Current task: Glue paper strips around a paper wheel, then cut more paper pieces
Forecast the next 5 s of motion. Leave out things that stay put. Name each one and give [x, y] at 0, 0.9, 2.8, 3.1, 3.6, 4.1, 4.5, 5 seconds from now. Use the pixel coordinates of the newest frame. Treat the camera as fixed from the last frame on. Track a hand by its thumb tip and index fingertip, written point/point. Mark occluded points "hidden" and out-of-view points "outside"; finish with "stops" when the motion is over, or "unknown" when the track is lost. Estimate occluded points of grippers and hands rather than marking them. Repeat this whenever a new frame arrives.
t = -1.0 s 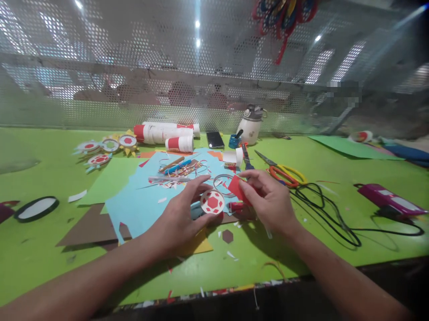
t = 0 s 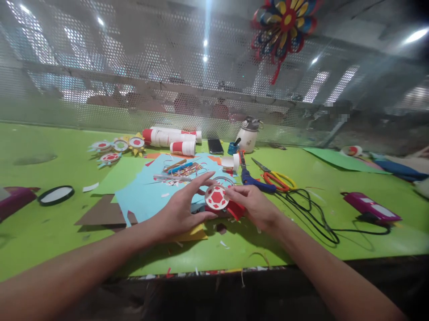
red and white paper wheel: [217, 197] [205, 190] [200, 194] [201, 194] [200, 188] [204, 194] stops
curved red paper strip: [235, 210] [235, 194] [212, 157] [209, 161] [210, 169] stops
left hand: [215, 214]/[214, 174] [205, 201]/[204, 166] [203, 199]/[201, 181] [204, 200]/[200, 194] [204, 196]/[201, 169] [205, 201]/[207, 170] stops
right hand: [224, 191]/[224, 203] [229, 187]/[227, 186] [207, 149]/[209, 146] [205, 149]/[208, 147] [210, 166]/[209, 165] [201, 186]/[204, 175] [202, 190]/[204, 177] [204, 184]/[205, 177]

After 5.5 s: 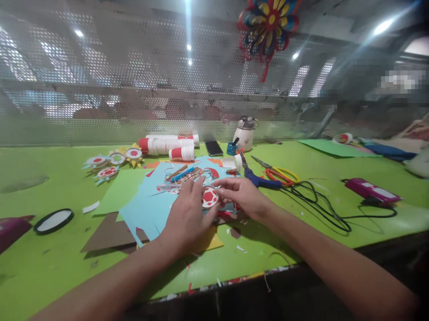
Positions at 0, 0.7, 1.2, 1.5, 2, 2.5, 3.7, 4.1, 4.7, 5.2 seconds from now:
red and white paper wheel: [209, 196] [209, 188] [198, 180] [203, 185] [205, 186] [191, 176] [189, 179] [182, 164] [179, 162] [185, 167]
scissors with red and yellow handles: [276, 172] [276, 172] [276, 172] [276, 172] [276, 172] [276, 172] [278, 169] [293, 146] [249, 192] [246, 197]
left hand: [215, 202]/[209, 176] [212, 187]/[212, 187] [192, 173]/[201, 172] [197, 177]/[208, 175] [209, 185]/[208, 172] [195, 177]/[195, 165] [192, 174]/[194, 167] [185, 164]/[186, 154] [188, 171]/[183, 151] [193, 179]/[190, 152]
right hand: [214, 192]/[212, 188] [232, 167]/[229, 174] [232, 171]/[231, 167] [226, 171]/[226, 172] [228, 171]/[231, 181] [264, 160]/[263, 156] [270, 170]/[271, 168] [272, 143]/[272, 141] [243, 201]/[235, 190] [243, 213]/[235, 202]

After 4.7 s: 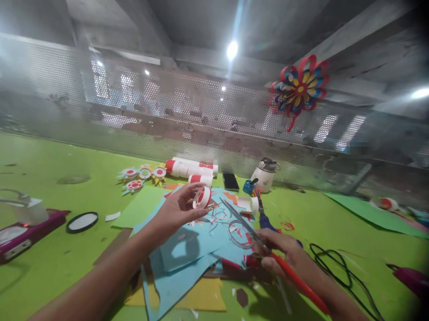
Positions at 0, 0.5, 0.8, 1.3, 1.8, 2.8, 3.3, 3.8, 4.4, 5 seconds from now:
red and white paper wheel: [202, 198] [206, 205] [207, 209] [207, 209] [206, 207] stops
scissors with red and yellow handles: [265, 250] [261, 254] [260, 255] [258, 258] [260, 258] [261, 257] [261, 257] [261, 259] [260, 254] [261, 256]
left hand: [209, 210]/[207, 187] [212, 219]/[213, 191] [210, 223]/[215, 198] [211, 217]/[214, 200] [210, 219]/[214, 196] [209, 219]/[211, 197] [209, 220]/[212, 197] [209, 219]/[212, 195] [210, 221]/[211, 184] [211, 221]/[211, 187]
right hand: [258, 258]/[250, 241] [255, 273]/[248, 255] [251, 274]/[248, 259] [247, 274]/[243, 254] [249, 277]/[245, 256] [250, 274]/[247, 251] [251, 273]/[245, 254] [251, 276]/[245, 253] [255, 273]/[250, 247] [253, 271]/[252, 246]

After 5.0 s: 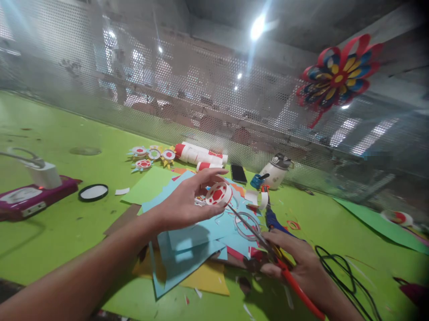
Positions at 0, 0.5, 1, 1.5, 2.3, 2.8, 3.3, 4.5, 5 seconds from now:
left hand: [226, 209]/[228, 174] [225, 208]/[226, 174] [224, 208]/[227, 176] [225, 208]/[228, 177] [226, 208]/[228, 185] [224, 204]/[227, 187] [219, 200]/[223, 177] [217, 203]/[226, 180] [218, 205]/[226, 181]
right hand: [260, 263]/[261, 240] [259, 261]/[260, 237] [260, 262]/[260, 240] [260, 263]/[260, 242] [262, 265]/[260, 245] [263, 256]/[255, 238] [270, 259]/[262, 259] [276, 279]/[256, 254] [276, 280]/[254, 259]

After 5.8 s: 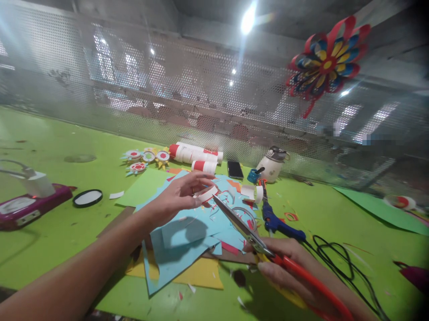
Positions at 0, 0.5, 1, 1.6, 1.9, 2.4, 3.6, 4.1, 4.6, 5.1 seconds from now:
left hand: [204, 204]/[214, 179] [204, 203]/[215, 179] [204, 204]/[215, 180] [210, 201]/[216, 180] [215, 203]/[214, 180] stops
right hand: [260, 269]/[249, 265] [259, 270]/[244, 260] [260, 268]/[249, 265] [258, 263]/[241, 253] [249, 255]/[244, 258] [248, 251]/[242, 248] [249, 254]/[250, 260] [249, 254]/[240, 248] [248, 251]/[238, 243] [247, 249]/[241, 250]

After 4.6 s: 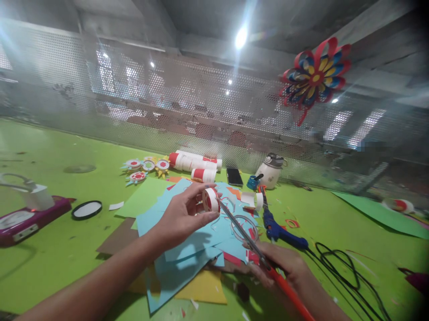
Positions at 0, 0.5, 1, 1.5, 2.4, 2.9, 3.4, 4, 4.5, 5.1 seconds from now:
red and white paper wheel: [211, 201] [210, 200] [211, 201] [211, 201] [202, 202] [203, 206] [203, 212] [203, 214] stops
scissors with red and yellow handles: [261, 256] [261, 257] [261, 256] [261, 258] [264, 264] [262, 266] stops
left hand: [219, 215]/[218, 188] [218, 214]/[217, 188] [219, 215]/[217, 188] [219, 215]/[216, 188] [198, 192]/[215, 201] [202, 196]/[212, 207] [204, 199]/[212, 212] [206, 200]/[212, 211] stops
right hand: [251, 262]/[241, 253] [250, 259]/[243, 260] [252, 258]/[239, 250] [252, 259]/[240, 253] [262, 286]/[248, 286] [267, 289]/[250, 270] [272, 290]/[252, 278] [266, 288]/[248, 278] [268, 299]/[250, 275] [264, 293]/[250, 274]

